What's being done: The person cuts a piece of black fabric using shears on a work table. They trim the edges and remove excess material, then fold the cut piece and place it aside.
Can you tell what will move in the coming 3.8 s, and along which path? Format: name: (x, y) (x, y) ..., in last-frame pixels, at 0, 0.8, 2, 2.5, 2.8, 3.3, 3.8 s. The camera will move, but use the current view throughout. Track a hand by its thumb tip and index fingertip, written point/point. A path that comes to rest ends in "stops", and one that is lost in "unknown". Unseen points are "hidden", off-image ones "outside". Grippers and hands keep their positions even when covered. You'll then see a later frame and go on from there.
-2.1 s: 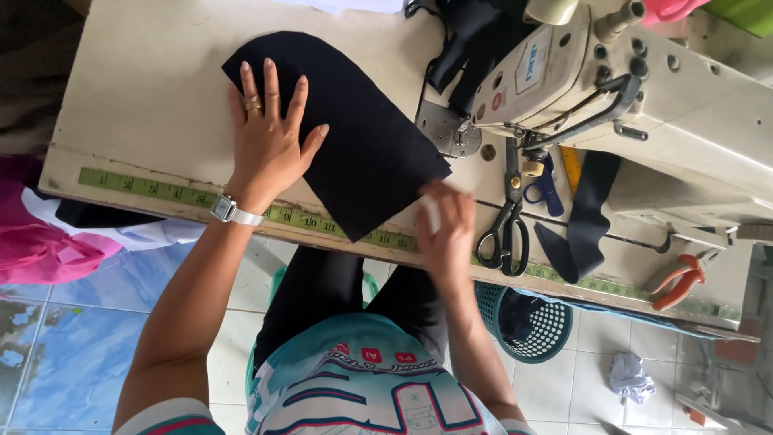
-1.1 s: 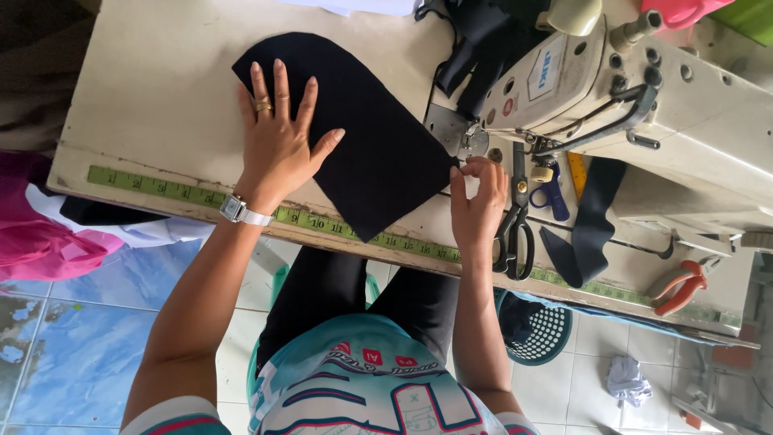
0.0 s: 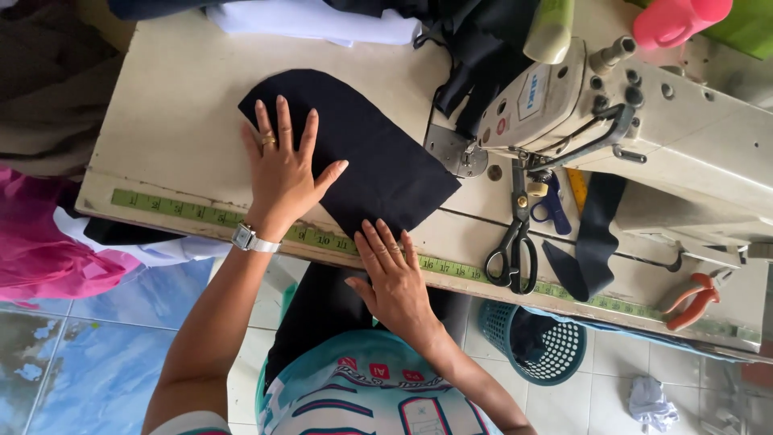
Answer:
black fabric piece with curved edge: (356, 155) (354, 160) (316, 147) (310, 151) (305, 153) stops
large black tailor's shears: (517, 232) (518, 234) (430, 330) (394, 310) (381, 296) (374, 282) (370, 275)
left hand: (346, 164)/(312, 113) (347, 164)/(308, 113) (357, 184)/(341, 131) (353, 184)/(330, 132) (350, 186)/(324, 132) (345, 180)/(324, 132) (339, 176)/(324, 133)
right hand: (342, 280)/(355, 234) (505, 270)/(523, 254) (441, 367)/(421, 378) (427, 335)/(399, 364) (389, 325)/(377, 344) (372, 315)/(375, 338) (368, 311)/(374, 335)

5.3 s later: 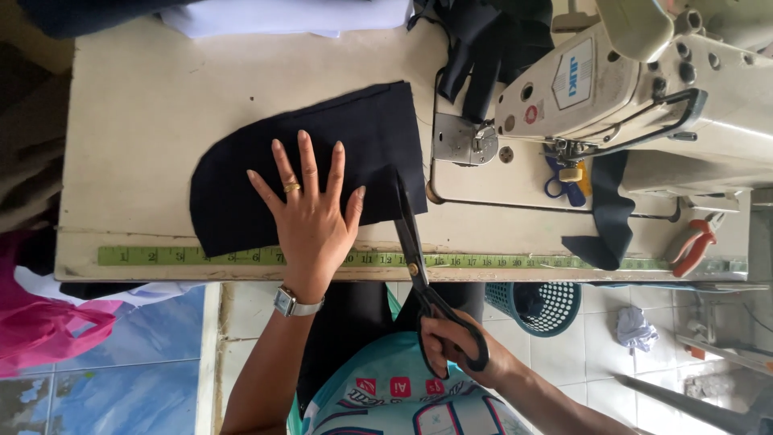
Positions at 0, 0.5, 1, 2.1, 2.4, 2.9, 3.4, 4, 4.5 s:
black fabric piece with curved edge: (314, 167) (314, 165) (317, 167) (310, 166) (310, 166) (310, 168) (311, 170) (328, 150) (322, 145)
large black tailor's shears: (419, 280) (417, 261) (417, 265) (412, 243) (410, 244) (408, 228) (430, 257) (458, 276) (460, 268)
left hand: (365, 186)/(340, 140) (367, 187)/(342, 141) (364, 186)/(340, 140) (363, 187)/(337, 141) (363, 187)/(336, 141) (365, 188)/(336, 141) (362, 211)/(358, 157) (346, 207)/(350, 149) (346, 196)/(335, 136)
right hand: (425, 316)/(435, 342) (418, 299)/(430, 326) (416, 306)/(429, 331) (415, 284)/(429, 313) (409, 286)/(430, 310) (410, 265)/(428, 291) (433, 299)/(447, 321) (472, 318)/(488, 336) (474, 312)/(491, 332)

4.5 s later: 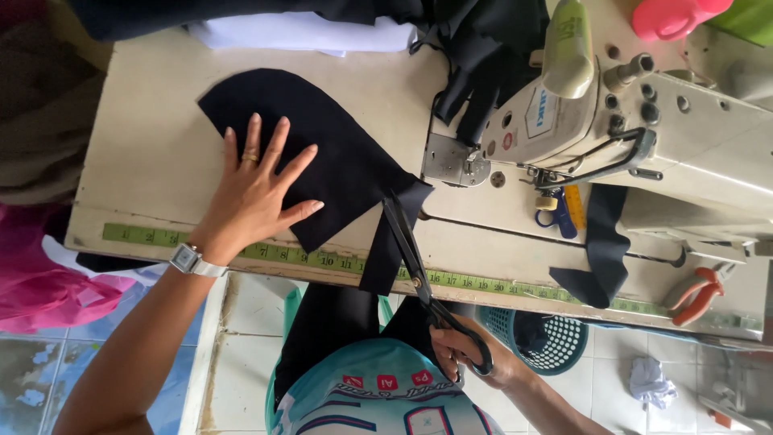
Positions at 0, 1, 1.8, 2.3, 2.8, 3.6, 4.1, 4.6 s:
black fabric piece with curved edge: (302, 157) (307, 150) (295, 145) (293, 146) (291, 151) (295, 161) (289, 162) (284, 163)
large black tailor's shears: (423, 288) (424, 257) (413, 234) (408, 234) (395, 223) (386, 214) (370, 194) (368, 183)
left hand: (320, 206)/(315, 150) (316, 225)/(311, 141) (314, 227)/(307, 140) (311, 229)/(307, 142) (307, 231)/(304, 144) (297, 244)/(307, 157) (287, 249)/(305, 161) (275, 253)/(300, 165)
right hand: (430, 332)/(445, 354) (430, 297)/(448, 316) (418, 275)/(433, 292) (411, 273)/(425, 285) (397, 260)/(415, 274) (390, 253)/(406, 267) (371, 233)/(397, 257) (372, 226)/(396, 241)

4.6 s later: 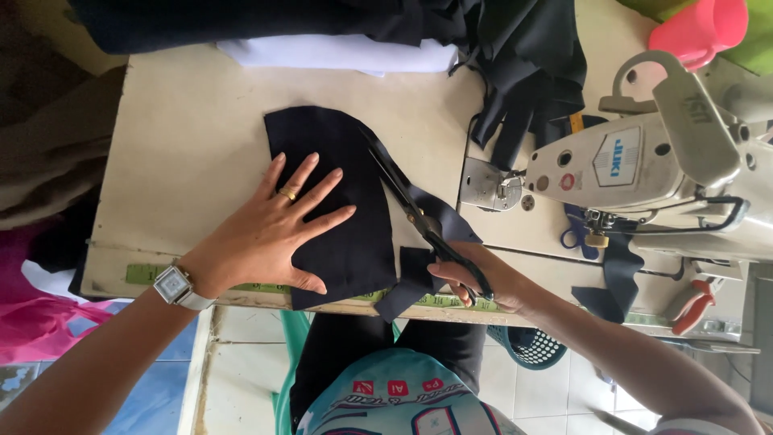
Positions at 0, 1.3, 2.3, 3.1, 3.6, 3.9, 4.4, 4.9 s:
black fabric piece with curved edge: (335, 203) (330, 212) (324, 212) (321, 218) (321, 218) (318, 218) (308, 219) (303, 214)
large black tailor's shears: (423, 224) (431, 212) (431, 210) (428, 212) (423, 202) (428, 203) (425, 195) (423, 189)
left hand: (323, 297)/(356, 208) (344, 250)/(360, 189) (335, 255)/(357, 195) (334, 261)/(357, 200) (333, 261)/(355, 202) (326, 262)/(355, 203) (314, 264)/(349, 208) (308, 259)/(345, 206)
right hand: (429, 270)/(454, 286) (445, 252)/(461, 260) (444, 254)/(459, 260) (439, 255)/(457, 263) (435, 245)/(461, 258) (447, 245)/(464, 251) (443, 233)/(472, 238) (441, 223)/(467, 228)

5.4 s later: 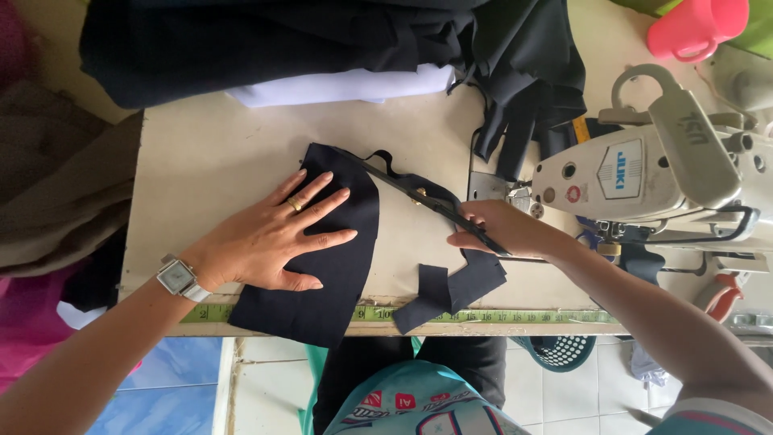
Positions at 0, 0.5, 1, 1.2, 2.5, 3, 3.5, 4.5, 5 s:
black fabric piece with curved edge: (314, 244) (315, 248) (327, 244) (337, 244) (384, 245) (401, 244) (418, 242) (438, 265) (439, 269)
large black tailor's shears: (429, 202) (427, 195) (491, 302) (560, 339) (631, 266) stops
long black fabric offcut strip: (465, 278) (465, 278) (465, 278) (465, 278) (670, 398) (616, 348) hidden hidden hidden
left hand: (322, 288)/(356, 234) (322, 288)/(357, 236) (333, 279)/(363, 224) (339, 274)/(369, 223) (386, 252)/(395, 206) unknown
right hand: (448, 241)/(467, 237) (450, 228)/(476, 227) (507, 348)/(537, 340) (570, 378)/(585, 373) (612, 383)/(606, 377) (597, 344)/(603, 339) (652, 379)/(654, 371) (505, 316)/(505, 297) (462, 305)/(474, 273)

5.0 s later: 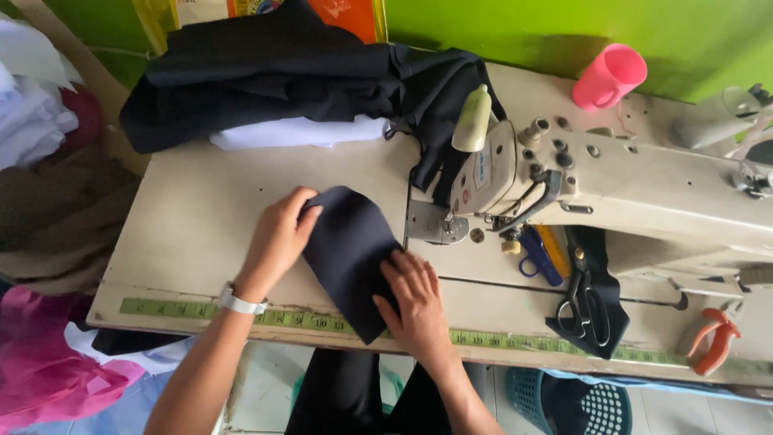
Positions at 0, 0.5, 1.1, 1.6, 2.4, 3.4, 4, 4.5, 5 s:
black fabric piece with curved edge: (353, 260) (372, 244) (407, 269) (406, 267) (420, 261) (418, 276) (405, 277) (425, 276) (442, 266)
large black fabric panel: (278, 66) (280, 52) outside (295, 236) (258, 238) stops
small black fabric pattern piece: hidden hidden hidden hidden hidden hidden hidden (375, 287) (395, 75)
left hand: (318, 211)/(318, 202) (332, 69)/(337, 49) outside (273, 315)/(307, 301) (397, 308)/(403, 277) (395, 298)/(395, 286) (397, 300)/(393, 276) (380, 250)/(376, 250) (380, 64)/(379, 60)
right hand: (376, 295)/(385, 264) (370, 304)/(375, 282) (378, 305)/(385, 285) (376, 309)/(384, 300) (402, 293)/(404, 270) (394, 303)/(405, 288) (380, 332)/(393, 296) (446, 288)/(442, 283) (443, 288)/(444, 293)

